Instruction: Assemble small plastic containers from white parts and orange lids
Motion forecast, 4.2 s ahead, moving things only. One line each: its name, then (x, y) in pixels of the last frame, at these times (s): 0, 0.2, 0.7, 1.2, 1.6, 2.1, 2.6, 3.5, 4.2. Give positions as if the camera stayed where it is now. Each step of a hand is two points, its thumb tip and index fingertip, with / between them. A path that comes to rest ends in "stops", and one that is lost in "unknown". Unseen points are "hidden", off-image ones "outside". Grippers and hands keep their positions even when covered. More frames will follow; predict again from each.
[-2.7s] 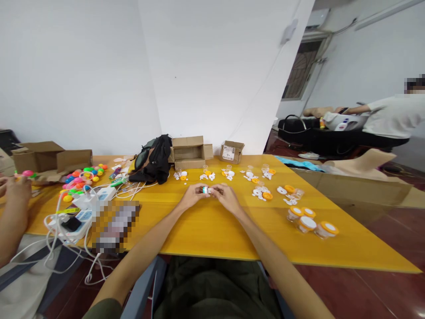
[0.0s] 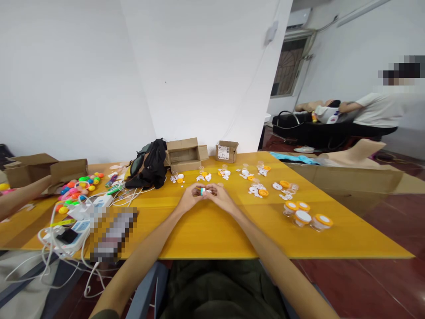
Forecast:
left hand: (209, 198)/(206, 189) (209, 198)/(206, 188) (206, 195)/(206, 189) (208, 197)/(209, 189) (208, 196)/(207, 189) (209, 199)/(207, 185) (206, 196)/(206, 191) (207, 194)/(207, 190) (205, 189)/(206, 190)

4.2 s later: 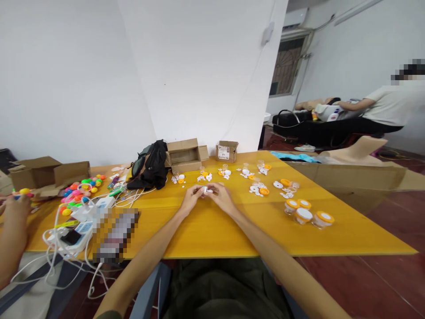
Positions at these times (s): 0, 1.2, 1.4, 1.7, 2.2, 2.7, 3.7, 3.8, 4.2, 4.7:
clear plastic cup: hidden (221, 186) (221, 186) (221, 186) (219, 186) (215, 188) (208, 192) stops
left hand: (206, 189)/(207, 189) (203, 184)/(203, 193) (201, 182)/(203, 197) (205, 186)/(205, 192) (201, 186)/(198, 187) (203, 189)/(202, 186) (206, 192)/(205, 189) stops
right hand: (203, 193)/(203, 189) (203, 194)/(200, 183) (202, 195)/(198, 184) (203, 194)/(199, 183) (217, 190)/(213, 184) (207, 189)/(211, 186) (203, 194)/(208, 191) (204, 194)/(207, 192) (203, 196)/(205, 192) (204, 195)/(204, 193)

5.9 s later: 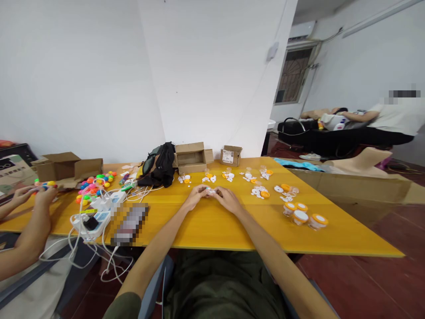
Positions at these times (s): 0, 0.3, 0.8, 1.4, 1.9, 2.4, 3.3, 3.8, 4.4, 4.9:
teal and white container lid assembly: (209, 192) (209, 192) (210, 192) (210, 192) (209, 192) (210, 193) (216, 195) (249, 206) (283, 212) (285, 212)
clear plastic cup: (212, 193) (212, 193) (213, 192) (213, 193) (212, 194) (212, 194) (215, 199) (248, 211) (281, 217) (283, 217)
left hand: (212, 190)/(211, 190) (212, 191)/(211, 189) (212, 191)/(211, 190) (212, 191)/(212, 190) (213, 192)/(212, 191) (213, 192)/(212, 191) (215, 195)/(212, 192) (218, 199)/(215, 197) stops
right hand: (210, 194)/(211, 196) (210, 194)/(211, 195) (209, 194)/(211, 193) (210, 193)/(212, 195) (211, 192)/(213, 196) (209, 195)/(212, 197) (217, 199)/(210, 193) (244, 208)/(244, 203) (274, 212)/(275, 208) (264, 207)/(262, 199)

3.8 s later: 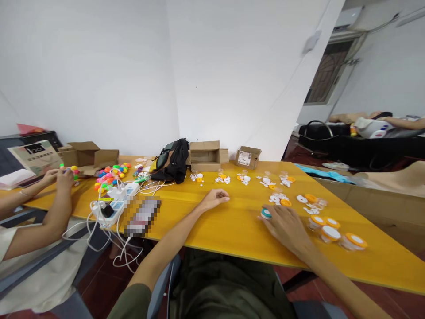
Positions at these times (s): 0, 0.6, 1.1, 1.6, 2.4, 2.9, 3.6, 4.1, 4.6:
teal and white container lid assembly: (266, 213) (307, 225) (309, 224) stops
clear plastic cup: (265, 217) (304, 229) (306, 229) stops
left hand: (232, 201)/(228, 199) (231, 202)/(229, 201) (232, 201)/(230, 201) (231, 203)/(234, 204) (231, 207)/(234, 210) (232, 208)/(233, 211) (233, 209)/(234, 212) (230, 206)/(232, 210) (245, 203)/(250, 197)
right hand: (261, 214)/(261, 209) (297, 223)/(298, 219) (285, 216)/(282, 207) (238, 198)/(236, 193) (237, 197)/(231, 193) (238, 198)/(231, 195) (238, 202)/(231, 197) (239, 199)/(234, 196) (249, 209)/(247, 213)

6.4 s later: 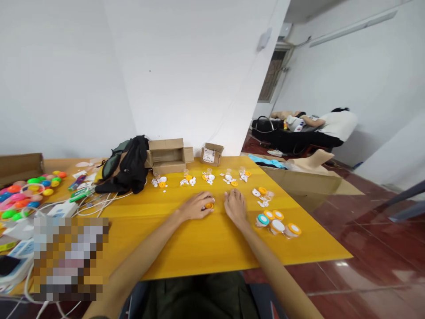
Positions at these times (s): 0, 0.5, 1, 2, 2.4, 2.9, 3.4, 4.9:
orange ring lid: (209, 206) (188, 207) (189, 207) (194, 205) (195, 205) (196, 204) hidden (215, 206)
bunch of small white plastic parts: (226, 194) (193, 207) (185, 212) stops
left hand: (212, 211)/(215, 207) (192, 212)/(195, 208) (187, 205)/(192, 198) (183, 206)/(188, 194) (180, 197)/(184, 194) (179, 212)/(183, 192) (180, 204)/(179, 191) (181, 212)/(184, 205)
right hand: (225, 194)/(224, 192) (196, 204)/(190, 202) (192, 207)/(188, 201) (195, 209)/(189, 205) (189, 207)/(182, 203) (194, 207)/(190, 203) (199, 207)/(195, 209) (217, 207)/(214, 210)

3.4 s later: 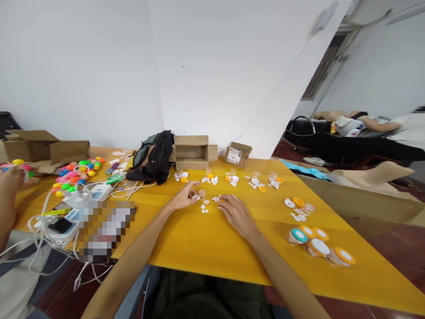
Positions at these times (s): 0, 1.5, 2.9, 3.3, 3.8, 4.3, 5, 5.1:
left hand: (200, 200)/(201, 186) (201, 207)/(205, 201) (198, 204)/(201, 208) (198, 198)/(199, 201) (201, 202)/(199, 204) (198, 205)/(199, 201) (202, 209)/(198, 203) (202, 210)/(198, 205)
right hand: (221, 206)/(216, 207) (240, 210)/(236, 212) (224, 200)/(219, 198) (217, 203)/(213, 203) stops

